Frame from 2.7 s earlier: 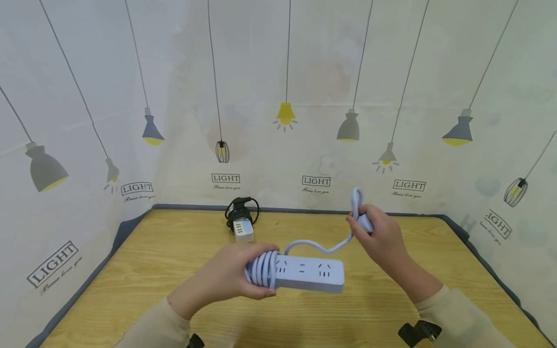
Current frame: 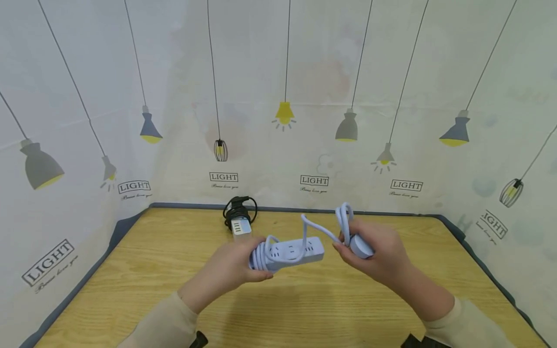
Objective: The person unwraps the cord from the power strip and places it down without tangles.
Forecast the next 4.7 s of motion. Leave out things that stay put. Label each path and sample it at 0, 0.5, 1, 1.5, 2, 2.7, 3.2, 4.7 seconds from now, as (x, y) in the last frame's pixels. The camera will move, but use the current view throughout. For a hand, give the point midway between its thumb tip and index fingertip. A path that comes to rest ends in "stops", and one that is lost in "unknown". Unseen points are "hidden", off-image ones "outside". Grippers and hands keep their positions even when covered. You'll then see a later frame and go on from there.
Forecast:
white power strip with white cord: (288, 253) (291, 269) (289, 259) (274, 238) (252, 221) (232, 216) (214, 213) (156, 210)
left hand: (273, 254) (272, 265) (271, 259) (258, 241) (239, 227) (223, 223) (207, 219) (153, 219)
right hand: (337, 239) (350, 220) (357, 222) (358, 235) (357, 255) (376, 243) (388, 246) (435, 244)

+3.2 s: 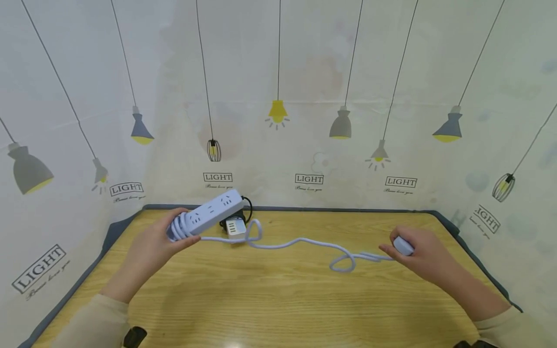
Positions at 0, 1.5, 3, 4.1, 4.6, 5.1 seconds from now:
white power strip with white cord: (207, 215) (148, 213) (162, 211) (223, 210) (239, 212) (249, 212)
left hand: (200, 221) (145, 222) (159, 220) (215, 217) (230, 220) (238, 220)
right hand: (382, 244) (429, 241) (416, 217) (381, 223) (369, 217) (357, 215)

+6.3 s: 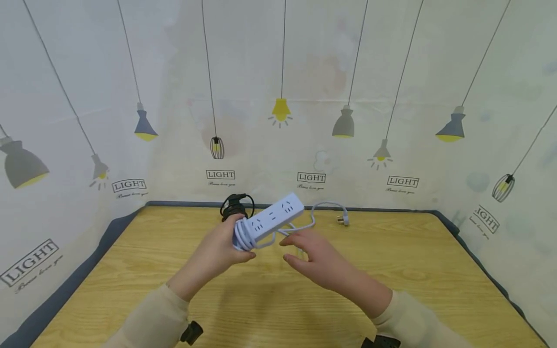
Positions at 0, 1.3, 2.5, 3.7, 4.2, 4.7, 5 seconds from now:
white power strip with white cord: (269, 220) (269, 225) (272, 256) (242, 214) (247, 233) (257, 253) (265, 264)
left hand: (251, 231) (246, 242) (246, 263) (228, 234) (229, 247) (234, 261) (240, 267)
right hand: (282, 247) (272, 245) (303, 228) (301, 256) (309, 235) (316, 206) (318, 200)

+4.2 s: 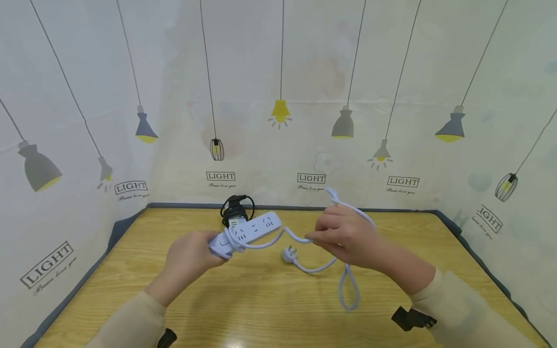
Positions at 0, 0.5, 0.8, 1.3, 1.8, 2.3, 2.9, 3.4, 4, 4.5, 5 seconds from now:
white power strip with white cord: (246, 234) (256, 254) (265, 265) (263, 247) (236, 207) (226, 215) (233, 245) (248, 267) (256, 267) (256, 234) (262, 228)
left hand: (230, 248) (234, 262) (241, 268) (242, 255) (226, 226) (215, 233) (218, 256) (227, 271) (233, 269) (237, 248) (243, 242)
right hand: (308, 237) (315, 207) (317, 201) (318, 218) (319, 228) (322, 229) (332, 205) (342, 189) (348, 196) (343, 203) (342, 211)

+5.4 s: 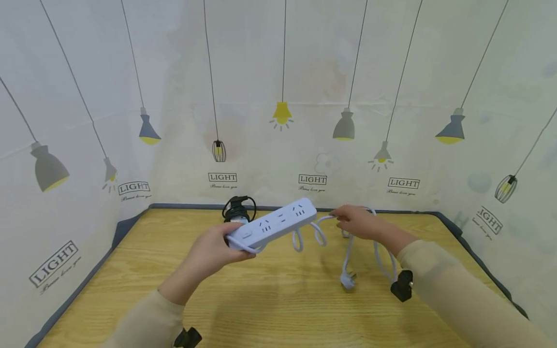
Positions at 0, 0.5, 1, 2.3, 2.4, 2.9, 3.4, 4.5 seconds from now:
white power strip with white cord: (273, 225) (278, 221) (279, 221) (282, 223) (282, 223) (275, 221) (275, 224) (245, 255)
left hand: (252, 238) (259, 236) (262, 236) (261, 231) (261, 229) (259, 224) (255, 217) (246, 221)
right hand: (331, 218) (313, 234) (299, 242) (270, 248) (270, 248) (270, 245) (274, 243) (305, 226)

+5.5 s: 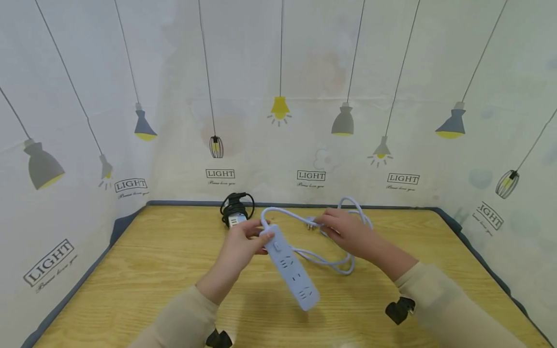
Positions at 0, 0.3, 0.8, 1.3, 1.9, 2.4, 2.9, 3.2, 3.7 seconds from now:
left hand: (274, 227) (274, 226) (264, 226) (262, 229) (264, 244) (267, 254) (272, 251) (277, 258) (277, 258)
right hand: (316, 224) (313, 229) (319, 241) (302, 261) (298, 265) (300, 269) (306, 271) stops

